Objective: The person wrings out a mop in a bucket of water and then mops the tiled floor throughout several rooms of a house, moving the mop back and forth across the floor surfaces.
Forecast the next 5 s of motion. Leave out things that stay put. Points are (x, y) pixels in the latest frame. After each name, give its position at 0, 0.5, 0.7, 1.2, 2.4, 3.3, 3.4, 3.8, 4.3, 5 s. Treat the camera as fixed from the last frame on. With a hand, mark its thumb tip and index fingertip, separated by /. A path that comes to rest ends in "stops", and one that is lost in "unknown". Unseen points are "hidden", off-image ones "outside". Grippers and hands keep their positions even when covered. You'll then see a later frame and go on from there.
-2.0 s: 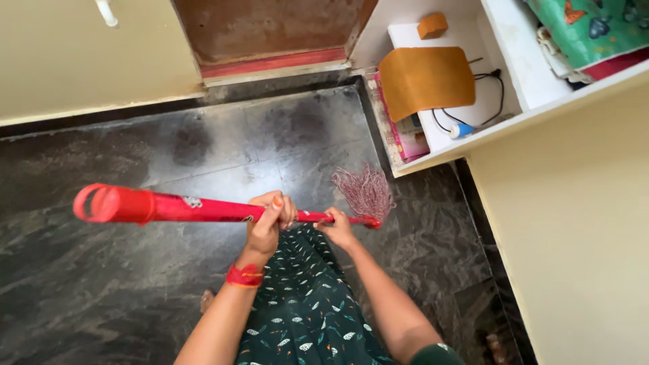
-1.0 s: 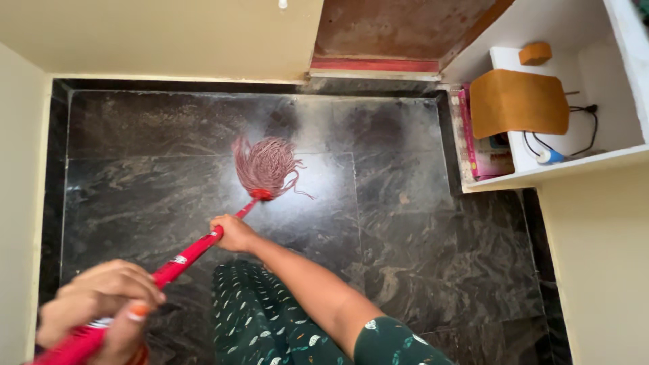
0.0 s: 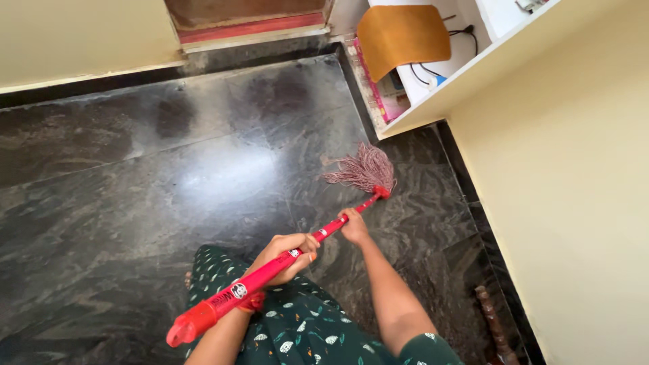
red-handled string mop: (327, 231) (210, 222) (154, 210) outside outside outside outside outside outside outside
left hand: (312, 254)/(310, 253) (104, 250)/(118, 256) (23, 257)/(27, 269) outside outside outside outside outside outside outside
right hand: (334, 219)/(338, 213) (249, 200)/(259, 207) (201, 178)/(212, 186) (40, 203)/(59, 196) (34, 169)/(49, 166) outside outside outside (98, 225)/(107, 220) outside

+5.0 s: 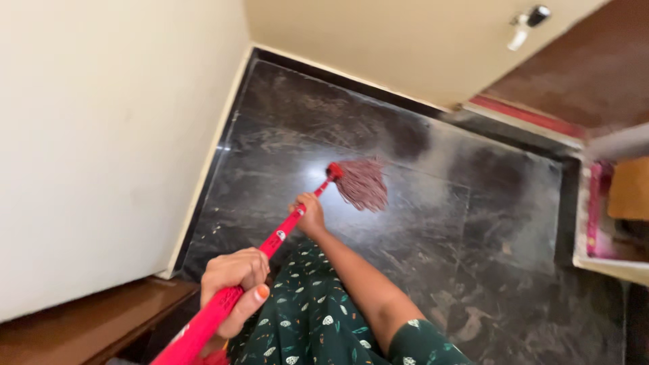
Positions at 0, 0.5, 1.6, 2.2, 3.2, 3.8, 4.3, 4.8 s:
red-handled string mop: (279, 236) (178, 276) (412, 301) (395, 332) (291, 351) (491, 355) outside (614, 318)
left hand: (267, 290)/(244, 297) (150, 348)/outside (421, 326)/(410, 330) outside outside outside outside outside
right hand: (292, 206)/(300, 208) (189, 252)/(202, 241) (418, 289)/(420, 288) (386, 295)/(396, 305) (309, 326)/(315, 317) (471, 332)/(474, 331) (551, 347)/(553, 358) (549, 307)/(552, 309)

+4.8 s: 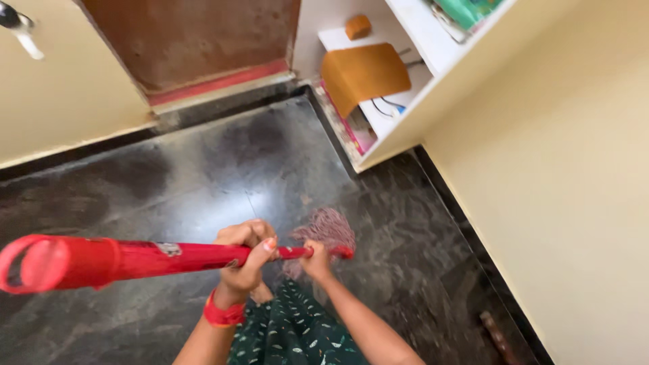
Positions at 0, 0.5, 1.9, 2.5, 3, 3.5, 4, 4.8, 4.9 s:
red-handled string mop: (288, 252) (197, 216) outside outside (200, 1) (95, 57) (85, 71) (181, 159) (186, 176)
orange rectangular mat: (364, 75) (364, 75) (364, 75) (352, 85) (290, 97) (282, 77) (251, 138) stops
left hand: (272, 238)/(253, 254) (178, 207)/(152, 224) outside outside outside (104, 40)/(94, 43) (97, 53)/(84, 56) (174, 91)/(169, 106) (177, 108)/(173, 123)
right hand: (304, 251)/(306, 252) (204, 214)/(219, 214) (354, 126)/(354, 130) (351, 90)/(352, 90) (319, 73)/(318, 68) (305, 57)/(303, 52) (249, 152)/(248, 153) (200, 161)/(204, 169) (206, 175)/(211, 177)

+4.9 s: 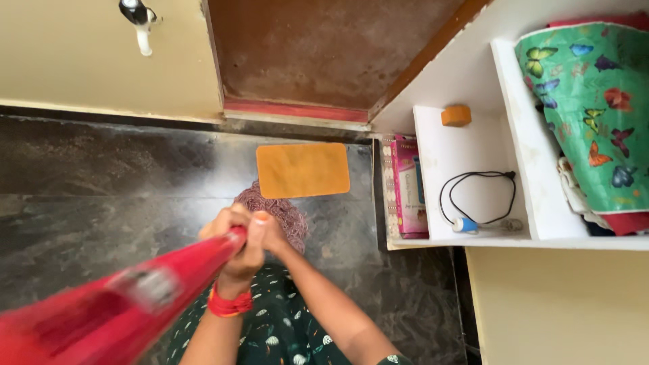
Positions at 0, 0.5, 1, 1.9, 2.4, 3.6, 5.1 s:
red-handled string mop: (231, 241) (280, 299) (306, 338) outside (398, 361) outside outside
left hand: (258, 215)/(248, 229) (286, 335)/(284, 341) outside outside outside outside outside
right hand: (248, 220)/(251, 221) (291, 268)/(291, 266) (334, 319)/(341, 305) (334, 342)/(342, 343) (398, 319)/(403, 316) outside outside

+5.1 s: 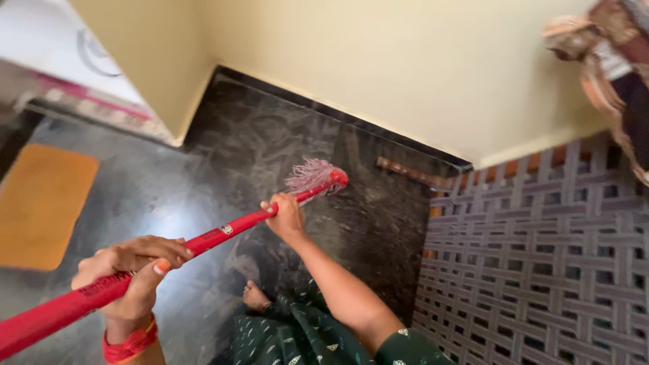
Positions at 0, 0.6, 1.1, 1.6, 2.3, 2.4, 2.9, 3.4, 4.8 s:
red-handled string mop: (228, 230) (377, 147) (413, 164) (330, 168) (339, 194) (354, 196) (397, 231) (347, 218) (356, 302)
left hand: (166, 255)/(142, 273) (355, 144)/(345, 147) (449, 150)/(432, 151) (382, 178)/(361, 176) (355, 185)/(336, 185) (370, 187)/(356, 187) (406, 240)/(399, 234) (366, 214)/(344, 221) (373, 330)/(355, 332)
right hand: (262, 205)/(274, 211) (403, 135)/(411, 145) (407, 154)/(414, 165) (313, 152)/(324, 159) (351, 200)/(349, 201) (362, 203)/(363, 203) (389, 224)/(398, 228) (339, 217)/(353, 224) (361, 287)/(368, 288)

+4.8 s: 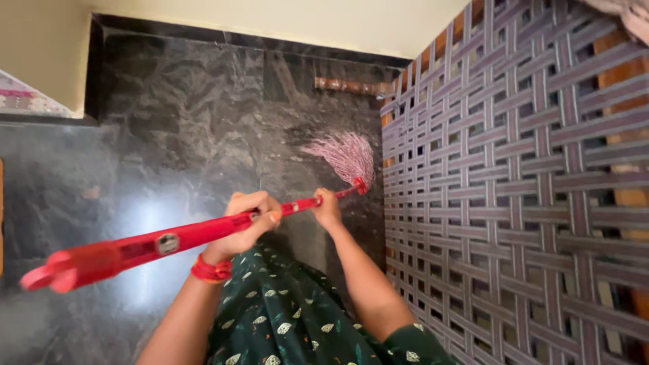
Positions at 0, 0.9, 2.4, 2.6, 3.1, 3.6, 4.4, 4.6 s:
red-handled string mop: (290, 208) (217, 310) (240, 290) (275, 293) (214, 331) outside outside outside
left hand: (278, 213)/(260, 221) outside (190, 340)/(185, 350) (247, 334)/(235, 337) outside outside outside outside
right hand: (312, 202)/(317, 200) (244, 250)/(255, 255) (276, 260)/(277, 255) (298, 262)/(307, 262) (251, 273)/(265, 281) outside (180, 337)/(183, 333) (247, 316)/(249, 314)

